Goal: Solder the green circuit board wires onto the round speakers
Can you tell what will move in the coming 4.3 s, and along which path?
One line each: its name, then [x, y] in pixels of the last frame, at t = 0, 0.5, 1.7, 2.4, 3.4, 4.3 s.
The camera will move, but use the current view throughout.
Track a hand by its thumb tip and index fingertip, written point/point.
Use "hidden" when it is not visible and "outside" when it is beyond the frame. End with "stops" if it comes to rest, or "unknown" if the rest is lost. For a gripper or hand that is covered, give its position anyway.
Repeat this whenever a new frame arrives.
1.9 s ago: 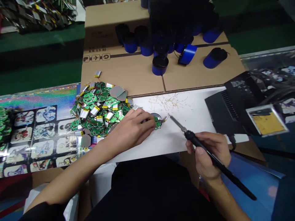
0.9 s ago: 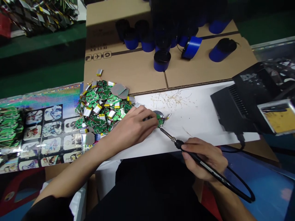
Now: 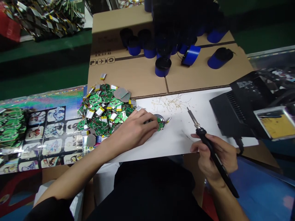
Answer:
black soldering iron: [206, 142] [204, 139] [205, 139] [152, 123] [216, 122] [223, 132]
round blue and black speaker: [157, 122] [158, 122] [150, 125] [38, 75] [3, 72] [3, 72]
green circuit board with battery: [159, 124] [160, 124] [152, 126] [32, 72] outside outside
round blue and black speaker: hidden hidden hidden hidden [158, 117] [161, 128]
green circuit board with battery: hidden hidden hidden [138, 124] [189, 114] [169, 126]
left hand: [157, 130]/[157, 130] [157, 130]/[157, 130] [157, 133]/[153, 130] [65, 79]/[56, 75] [157, 124]/[154, 117] [171, 122]/[178, 123]
right hand: [199, 143]/[205, 135] [193, 136]/[188, 132] [191, 136]/[190, 133] [139, 130]/[140, 125] [183, 123]/[201, 115] [184, 132]/[208, 129]

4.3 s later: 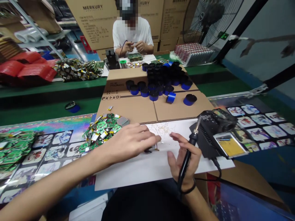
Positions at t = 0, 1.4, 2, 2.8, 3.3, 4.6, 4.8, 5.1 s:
black soldering iron: [190, 150] [179, 153] [161, 152] [163, 142] [163, 144] [163, 146] [178, 148] [182, 147]
green circuit board with battery: [154, 145] [163, 151] [149, 152] [148, 149] [148, 149] [149, 146] [151, 147] [151, 147]
left hand: [155, 142]/[161, 143] [147, 149]/[149, 150] [149, 147]/[145, 147] [149, 148]/[148, 149] [148, 147]/[147, 149] [146, 148]/[145, 150] [146, 150]/[147, 152] [147, 149]/[148, 151]
right hand: [168, 152]/[180, 147] [163, 158]/[166, 149] [151, 155]/[148, 151] [151, 147]/[152, 142] [150, 148]/[154, 147] [152, 151]/[156, 151] [168, 151]/[169, 149] [182, 148]/[182, 141]

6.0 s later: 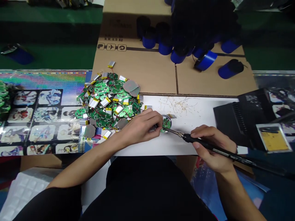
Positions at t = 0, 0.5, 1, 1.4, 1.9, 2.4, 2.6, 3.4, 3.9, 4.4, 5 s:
black soldering iron: [199, 142] [199, 142] [200, 141] [200, 141] [207, 140] [201, 132] [185, 130] [199, 128] [205, 162] [195, 158] [195, 157]
left hand: [160, 125]/[160, 129] [160, 126]/[160, 128] [160, 126]/[160, 129] [160, 126]/[160, 129] [160, 126]/[160, 129] [160, 127]/[161, 129] [162, 128]/[162, 128] [165, 126]/[165, 128] stops
right hand: [191, 140]/[193, 139] [191, 141]/[193, 139] [192, 140]/[193, 138] [191, 139]/[193, 138] [199, 138]/[201, 135] [184, 135]/[182, 125] [166, 135]/[170, 125] [186, 131]/[184, 120] [196, 157]/[201, 153] [187, 154]/[190, 150] [187, 154]/[190, 151]

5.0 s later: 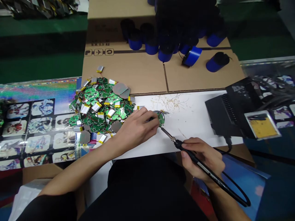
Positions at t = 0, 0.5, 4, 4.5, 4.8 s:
black soldering iron: [189, 152] [190, 155] [210, 117] [194, 54] [201, 63]
round blue and black speaker: [158, 118] [158, 118] [158, 120] [47, 67] [27, 55]
green circuit board with battery: [160, 119] [160, 120] [163, 125] [51, 60] [28, 52]
round blue and black speaker: [192, 56] [192, 56] [192, 56] [186, 65] [186, 67]
left hand: [159, 125]/[157, 126] [159, 125]/[157, 125] [154, 134]/[169, 112] [91, 80]/[79, 51] [52, 53]/[43, 45]
right hand: [181, 150]/[182, 146] [184, 151]/[184, 149] [194, 119]/[188, 110] [183, 64]/[184, 54] [178, 68]/[189, 60]

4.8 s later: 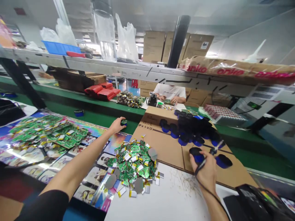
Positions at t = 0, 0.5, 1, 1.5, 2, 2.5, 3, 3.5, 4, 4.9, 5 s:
black soldering iron: [207, 158] [189, 210] [205, 199] [209, 192] [233, 205] [196, 214] [189, 209] [204, 211] [192, 215] [191, 201] [191, 201]
round blue and black speaker: [123, 123] [129, 130] stops
green circuit board with battery: [124, 122] [130, 128] stops
round blue and black speaker: [197, 156] [172, 205] [176, 204] [176, 204] [177, 202] [174, 199] [171, 197] [172, 198] [172, 196] stops
green circuit board with battery: hidden [153, 153] [156, 144] [183, 180] [210, 197] [179, 209] [174, 202] [175, 202] [174, 200] [172, 202] [172, 201]
left hand: [129, 123]/[127, 119] [155, 157]/[154, 149] [159, 145]/[157, 139] [185, 179]/[182, 173] [170, 195]/[171, 186] [173, 201]/[174, 201] [171, 202]/[170, 201] [171, 205]/[171, 205] [172, 205]/[172, 205] [170, 203]/[169, 204] [170, 204]/[169, 205]
right hand: [192, 154]/[199, 152] outside/[176, 210] [185, 198]/[191, 193] [180, 192]/[194, 188] [205, 209]/[222, 200] outside/[181, 207] [174, 215]/[175, 200] [186, 209]/[189, 200] outside/[179, 211] [174, 201]/[181, 199] [174, 201]/[182, 199]

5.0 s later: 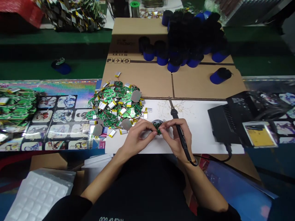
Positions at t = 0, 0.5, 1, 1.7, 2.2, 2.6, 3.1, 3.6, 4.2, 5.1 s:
black soldering iron: [177, 125] [180, 125] [179, 127] [178, 129] [178, 130] [208, 133] [194, 140] [194, 140] [207, 146] [184, 144]
left hand: [157, 132]/[156, 132] [158, 133]/[156, 133] [160, 134]/[158, 133] [157, 132]/[157, 131] [156, 129]/[155, 132] [151, 128]/[151, 129] [147, 130]/[145, 132] [147, 129]/[145, 131] [152, 131]/[153, 134] [151, 130]/[150, 133]
right hand: [160, 128]/[168, 125] [164, 130]/[169, 126] [161, 132]/[169, 128] [161, 133]/[164, 130] [162, 134]/[166, 131] [212, 135]/[213, 124] [191, 138]/[191, 133] [189, 137]/[189, 133] [204, 142]/[203, 141] [178, 141]/[178, 139]

